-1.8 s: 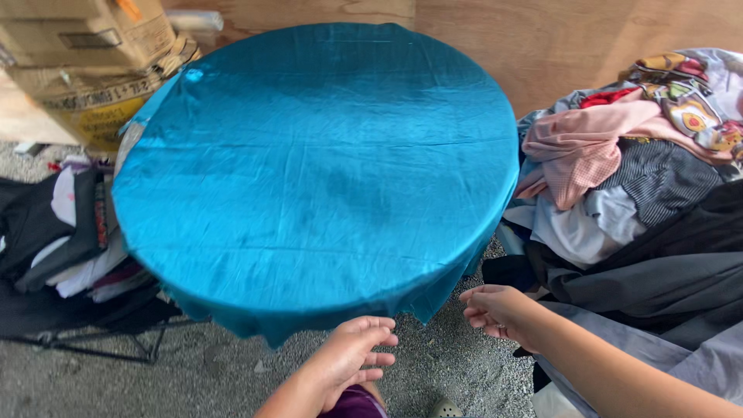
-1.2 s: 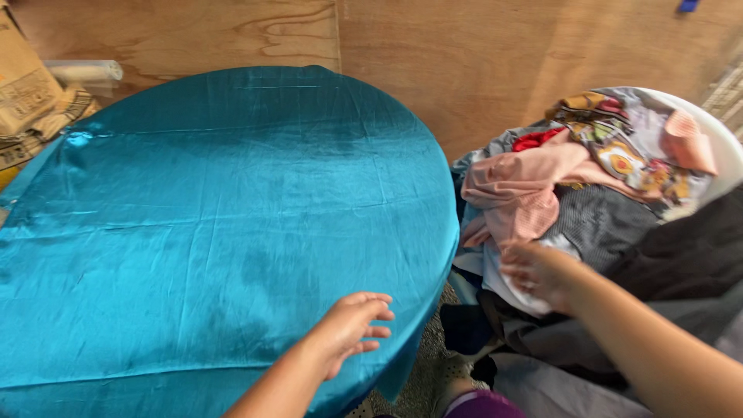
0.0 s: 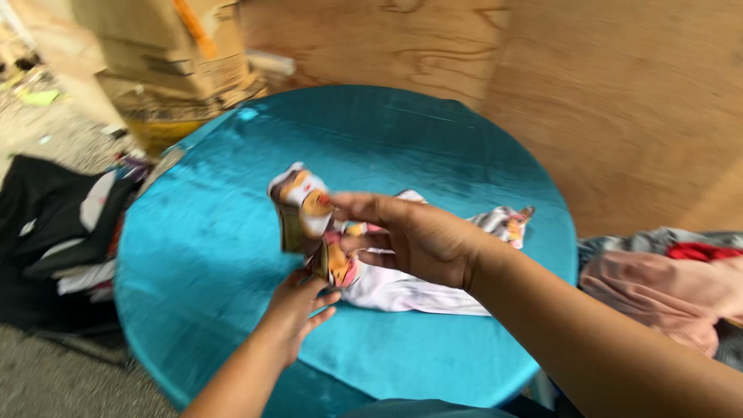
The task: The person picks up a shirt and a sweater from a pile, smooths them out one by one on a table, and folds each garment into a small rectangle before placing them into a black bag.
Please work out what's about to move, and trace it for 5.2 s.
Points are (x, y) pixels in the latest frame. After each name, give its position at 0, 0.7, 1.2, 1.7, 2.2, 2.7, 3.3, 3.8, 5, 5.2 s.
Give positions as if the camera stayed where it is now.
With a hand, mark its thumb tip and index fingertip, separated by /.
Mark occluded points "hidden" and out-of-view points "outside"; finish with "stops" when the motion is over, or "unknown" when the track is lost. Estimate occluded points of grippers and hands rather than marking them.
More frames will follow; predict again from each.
colorful cartoon-print shirt: (371, 255) (329, 244) (360, 284) (348, 276) (376, 278) (356, 302) (278, 260) (303, 303) (343, 242) (335, 245)
left hand: (326, 277)/(328, 272) (292, 275)/(274, 237) (324, 296)/(322, 262) (326, 280)/(347, 278) (327, 242)/(345, 245) (320, 234)/(331, 245) (233, 225)/(254, 222) (260, 219)/(291, 229) (318, 339)/(307, 278) (292, 299)/(292, 295)
right hand: (368, 205)/(340, 206) (321, 268)/(320, 273) (346, 276)/(341, 285) (387, 189)/(363, 202) (365, 290)/(363, 290) (381, 285)/(376, 273) (446, 207)/(444, 213) (332, 270)/(321, 278) (404, 246)/(398, 244) (359, 248)/(354, 244)

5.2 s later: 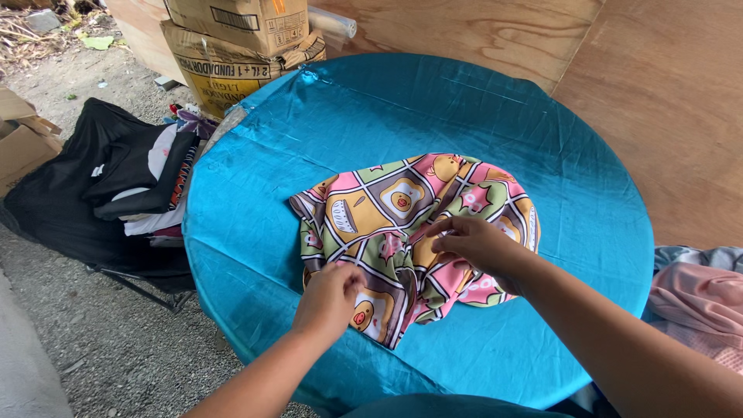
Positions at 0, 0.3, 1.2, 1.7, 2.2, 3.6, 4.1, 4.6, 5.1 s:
colorful cartoon-print shirt: (416, 238) (425, 231) (345, 260) (392, 188) (405, 188) (409, 189) (403, 239) (407, 271) (404, 203)
left hand: (361, 285)/(360, 281) (395, 293)/(362, 271) (188, 247)/(207, 245) (289, 128)/(246, 113) (358, 268)/(347, 271) (257, 228)/(282, 227) (250, 315)/(268, 320) (254, 342)/(269, 352) (264, 190)/(269, 190)
right hand: (439, 243)/(430, 237) (414, 266)/(434, 284) (499, 267)/(492, 258) (538, 160)/(556, 133) (511, 199)/(532, 192) (555, 140)/(548, 146) (569, 314)/(542, 293) (584, 373)/(584, 385) (532, 178)/(528, 179)

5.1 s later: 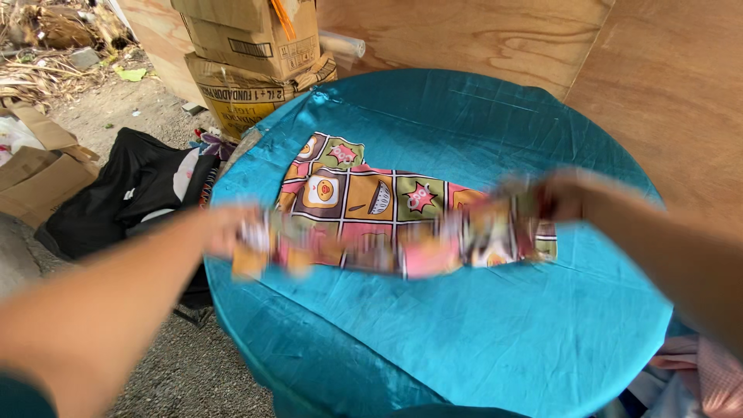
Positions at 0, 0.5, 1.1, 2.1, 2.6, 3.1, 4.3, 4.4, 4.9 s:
colorful cartoon-print shirt: (401, 221) (401, 79) (412, 204) (421, 219) (415, 209) (414, 210) (405, 245) (403, 239) (409, 233)
left hand: (261, 215)/(267, 214) (217, 115)/(229, 108) (286, 288)/(284, 294) (254, 210)/(248, 200) (261, 260)/(243, 266) (252, 267)/(236, 274) (284, 285)/(299, 295) (282, 280)/(297, 289) (285, 282)/(302, 287)
right hand: (528, 190)/(524, 191) (603, 76)/(587, 59) (559, 265)/(565, 269) (619, 264)/(620, 269) (587, 278)/(607, 291) (599, 288)/(603, 296) (342, 302)/(341, 270) (355, 261)/(359, 259) (370, 249)/(365, 257)

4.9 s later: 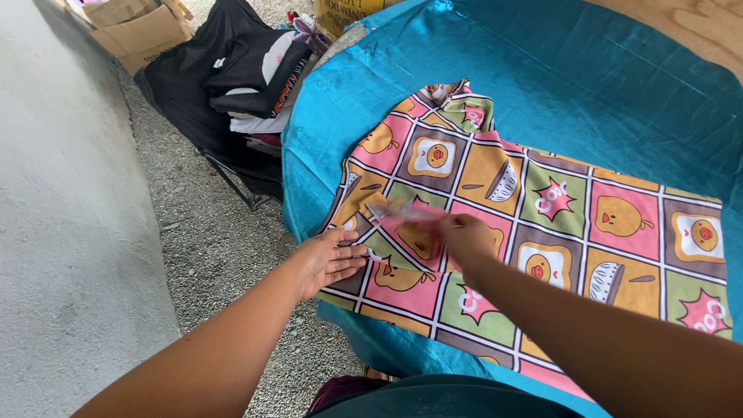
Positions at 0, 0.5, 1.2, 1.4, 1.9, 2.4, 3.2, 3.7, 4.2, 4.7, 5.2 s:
colorful cartoon-print shirt: (513, 242) (517, 242) (522, 254) (522, 254) (504, 265) (512, 261) (494, 304) (503, 296) (509, 289) (498, 277) (504, 294)
left hand: (342, 230)/(356, 238) (327, 209)/(359, 237) (347, 227)/(332, 213) (380, 165)/(366, 149) (430, 117)/(419, 118) (399, 94)/(401, 95) (351, 175)/(332, 179) (352, 218)/(352, 206) (345, 293)/(374, 247) (365, 197)/(366, 207) (366, 228)/(347, 201)
right hand: (441, 225)/(431, 230) (392, 227)/(393, 219) (459, 272)/(458, 268) (540, 252)/(539, 251) (677, 225)/(699, 197) (709, 230)/(720, 225) (716, 306)/(731, 323) (629, 271)/(649, 255) (431, 295)/(418, 287) (448, 213)/(449, 211) (523, 264)/(544, 249)

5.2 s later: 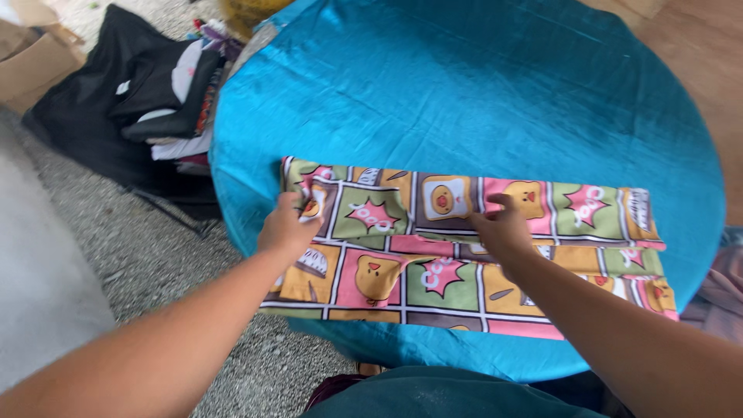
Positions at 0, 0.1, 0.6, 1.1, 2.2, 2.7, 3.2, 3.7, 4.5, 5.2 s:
colorful cartoon-print shirt: (464, 250) (464, 250) (471, 271) (461, 269) (392, 252) (400, 256) (398, 253) (393, 258) (467, 270) (421, 258)
left hand: (320, 219)/(295, 198) (323, 231)/(300, 195) (341, 254)/(352, 234) (375, 267)/(383, 240) (431, 229)/(417, 201) (449, 237)/(433, 198) (450, 323)/(445, 312) (524, 289)/(482, 265) (608, 313)/(595, 307) (360, 288)/(356, 272)
right hand: (474, 219)/(489, 201) (544, 229)/(564, 217) (663, 251)/(665, 269) (626, 264)/(633, 285) (509, 255)/(503, 251) (539, 278)/(534, 273) (527, 277)/(534, 273) (505, 236)/(502, 249) (588, 210)/(584, 212) (369, 195)/(375, 194)

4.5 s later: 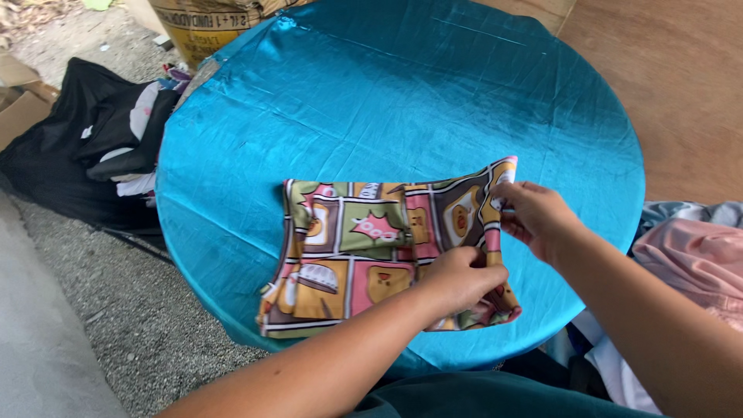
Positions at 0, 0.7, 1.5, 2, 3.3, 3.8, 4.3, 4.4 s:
colorful cartoon-print shirt: (395, 255) (349, 249) (324, 265) (180, 170) (177, 237) (122, 202) (127, 113) (123, 105)
left hand: (503, 277)/(499, 275) (294, 281)/(295, 267) (309, 262)/(318, 267) (146, 152)/(212, 157) (131, 251)/(145, 246) (72, 218)/(89, 212) (124, 165)/(131, 163) (127, 158)/(134, 157)
right hand: (492, 188)/(493, 191) (302, 195)/(311, 194) (342, 239)/(360, 247) (224, 224)/(210, 202) (202, 208)/(220, 207) (155, 173)/(171, 171) (122, 73)/(130, 66) (115, 63)/(120, 56)

